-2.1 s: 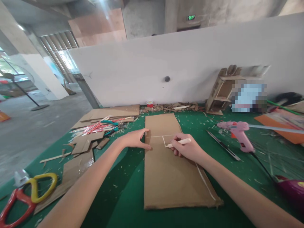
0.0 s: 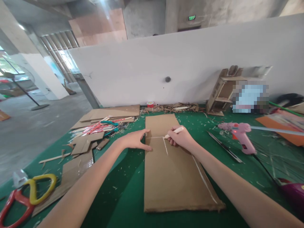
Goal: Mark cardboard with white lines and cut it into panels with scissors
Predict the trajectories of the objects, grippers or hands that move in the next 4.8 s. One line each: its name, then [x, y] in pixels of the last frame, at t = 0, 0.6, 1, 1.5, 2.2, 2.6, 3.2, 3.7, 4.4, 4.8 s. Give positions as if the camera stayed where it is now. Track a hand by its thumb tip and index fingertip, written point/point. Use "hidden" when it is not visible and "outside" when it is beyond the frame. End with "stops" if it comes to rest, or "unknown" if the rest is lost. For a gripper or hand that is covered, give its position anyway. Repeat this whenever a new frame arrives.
white marker pen: [174, 132] [174, 135] [174, 137] [180, 144] [181, 149] [182, 150] [191, 163] [187, 162] [189, 164] [188, 161]
right hand: [168, 134]/[169, 136] [169, 137]/[172, 139] [169, 139]/[172, 142] [170, 140]/[174, 147] [173, 148]/[177, 153] [174, 150]/[178, 154] [178, 158]/[184, 164] [177, 158]/[182, 164] [177, 160]/[183, 166] [177, 158]/[184, 163]

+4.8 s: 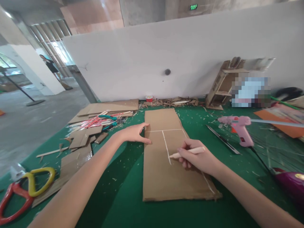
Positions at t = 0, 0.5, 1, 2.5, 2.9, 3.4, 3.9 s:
large cardboard sheet with white lines: [170, 151] [170, 151] [170, 151] [170, 151] [170, 151] [174, 156] [177, 155]
white marker pen: [188, 153] [188, 156] [189, 158] [195, 178] [197, 179] [225, 146] [257, 163]
left hand: [151, 143]/[150, 124] [151, 143]/[150, 124] [151, 143]/[150, 124] [150, 143]/[150, 124] [151, 143]/[150, 124] [154, 148]/[148, 132] [146, 134]/[138, 137]
right hand: [176, 150]/[183, 155] [177, 153]/[184, 158] [178, 158]/[185, 163] [181, 173]/[191, 181] [182, 172]/[193, 181] [213, 145]/[208, 138] [240, 161]/[231, 149]

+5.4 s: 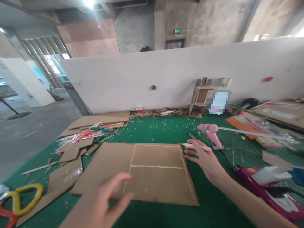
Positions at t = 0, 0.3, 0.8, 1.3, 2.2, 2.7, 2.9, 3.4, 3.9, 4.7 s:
white marker pen: [196, 147] [188, 142] [185, 141] [186, 142] [186, 147] [187, 153] [191, 146] [197, 165] [198, 167] [200, 176]
right hand: [191, 141]/[187, 143] [176, 141]/[179, 144] [176, 141]/[178, 145] [176, 143]/[179, 147] [179, 151]/[182, 154] [179, 159]/[184, 161] [180, 147]/[184, 153] [182, 160]/[189, 166] [183, 164]/[190, 170] [186, 179]/[197, 184]

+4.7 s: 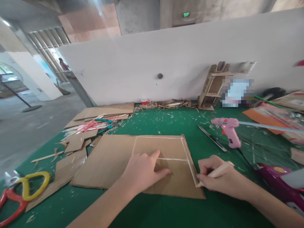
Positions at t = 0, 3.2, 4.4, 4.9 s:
white marker pen: [215, 174] [232, 171] [184, 123] [186, 124]
right hand: [198, 175]/[211, 182] [206, 157]/[208, 164] [176, 118]/[180, 125] [180, 118]/[180, 126]

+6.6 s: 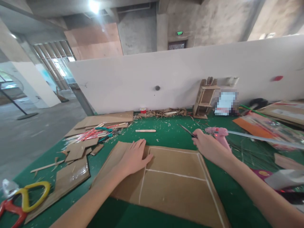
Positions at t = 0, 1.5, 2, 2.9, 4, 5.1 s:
large cardboard sheet with white lines: [155, 177] [154, 169] stops
metal utility knife: [193, 135] [163, 142] [162, 143] [164, 143] [166, 145] [167, 146]
right hand: [194, 139]/[193, 141] [172, 146]/[160, 141] [171, 144]/[161, 142] [175, 145]/[161, 142] [179, 150]/[163, 143] [175, 150]/[173, 151]

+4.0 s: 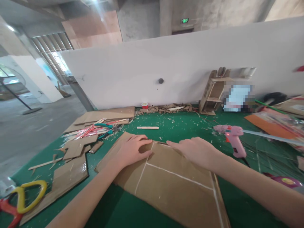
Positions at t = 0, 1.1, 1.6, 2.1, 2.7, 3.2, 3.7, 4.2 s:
metal utility knife: [170, 144] [171, 146] [171, 146] [173, 146] stops
right hand: [185, 150]/[167, 142] [181, 150]/[178, 151] [183, 151]/[179, 152] [183, 150]/[182, 152] [182, 150]/[181, 152] [187, 152]/[183, 154] stops

